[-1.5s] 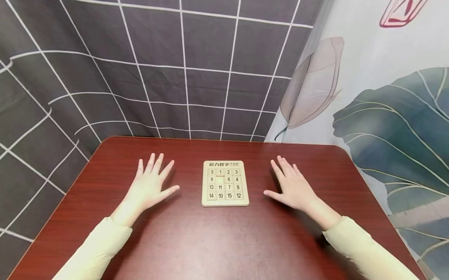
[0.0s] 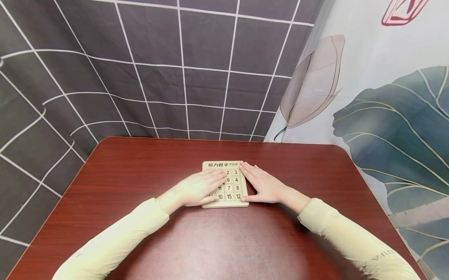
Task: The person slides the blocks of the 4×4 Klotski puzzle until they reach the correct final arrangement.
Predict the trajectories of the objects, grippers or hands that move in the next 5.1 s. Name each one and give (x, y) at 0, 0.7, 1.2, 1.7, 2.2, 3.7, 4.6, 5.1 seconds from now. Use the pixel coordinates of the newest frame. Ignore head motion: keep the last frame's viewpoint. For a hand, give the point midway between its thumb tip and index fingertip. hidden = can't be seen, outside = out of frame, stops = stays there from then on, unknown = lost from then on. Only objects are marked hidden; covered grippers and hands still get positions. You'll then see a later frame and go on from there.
wooden tile number 6: (229, 180) hidden hidden (225, 180) (221, 180) hidden (220, 180) (220, 180)
wooden tile number 11: (220, 188) (220, 188) (220, 188) (220, 188) (220, 188) hidden hidden (229, 188)

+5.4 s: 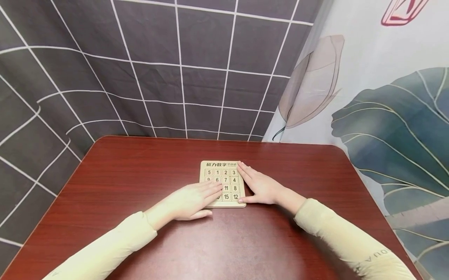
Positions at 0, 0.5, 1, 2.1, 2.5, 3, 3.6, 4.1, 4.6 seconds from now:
wooden tile number 10: (217, 197) (217, 194) (218, 188) stops
wooden tile number 15: (227, 197) (227, 197) (227, 197) (225, 197) (218, 197) hidden hidden hidden hidden
left hand: (220, 204) (217, 207) (218, 200) (223, 210) (215, 210) (231, 210) (223, 210) (231, 202) (233, 205)

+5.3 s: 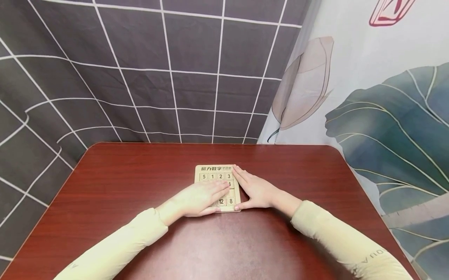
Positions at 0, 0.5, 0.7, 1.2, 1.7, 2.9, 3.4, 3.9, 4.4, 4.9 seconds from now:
left hand: (228, 200) (228, 201) (228, 206) (228, 195) (229, 189) (220, 187) (228, 188) (217, 187) (214, 187) (221, 188)

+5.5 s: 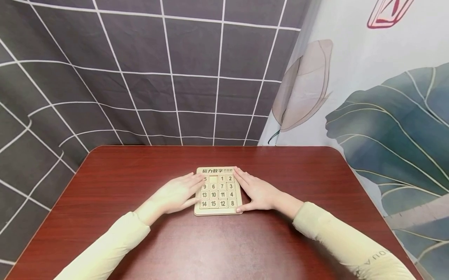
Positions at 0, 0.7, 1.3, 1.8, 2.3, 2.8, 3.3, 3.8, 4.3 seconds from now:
left hand: (204, 191) (213, 190) (203, 198) (203, 194) (204, 192) (202, 204) (204, 204) (204, 203) (202, 218)

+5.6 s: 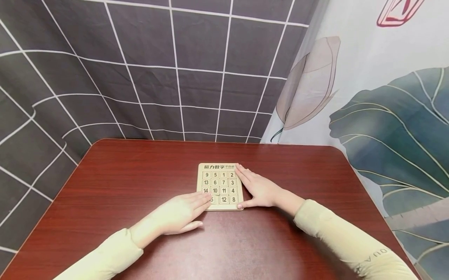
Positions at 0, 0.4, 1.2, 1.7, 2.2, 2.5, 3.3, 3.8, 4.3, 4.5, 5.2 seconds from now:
wooden tile number 8: (234, 199) (234, 199) (234, 199) (234, 199) (233, 200) (232, 200) (224, 200) stops
wooden tile number 4: (233, 191) (233, 191) (233, 191) (233, 191) (233, 191) (233, 191) (233, 191) (233, 192) (233, 200) stops
left hand: (210, 214) (203, 214) (222, 213) (214, 213) (229, 212) (229, 212) (227, 205) (231, 203) (230, 210) (231, 201) (231, 201)

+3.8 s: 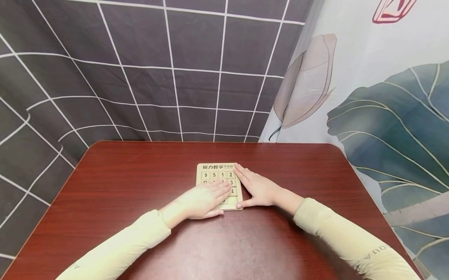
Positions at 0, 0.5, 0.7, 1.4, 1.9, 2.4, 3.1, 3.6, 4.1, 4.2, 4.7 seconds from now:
left hand: (230, 203) (230, 210) (230, 201) (231, 201) (229, 192) (230, 186) (225, 190) (223, 186) (229, 186) (228, 185) (212, 187)

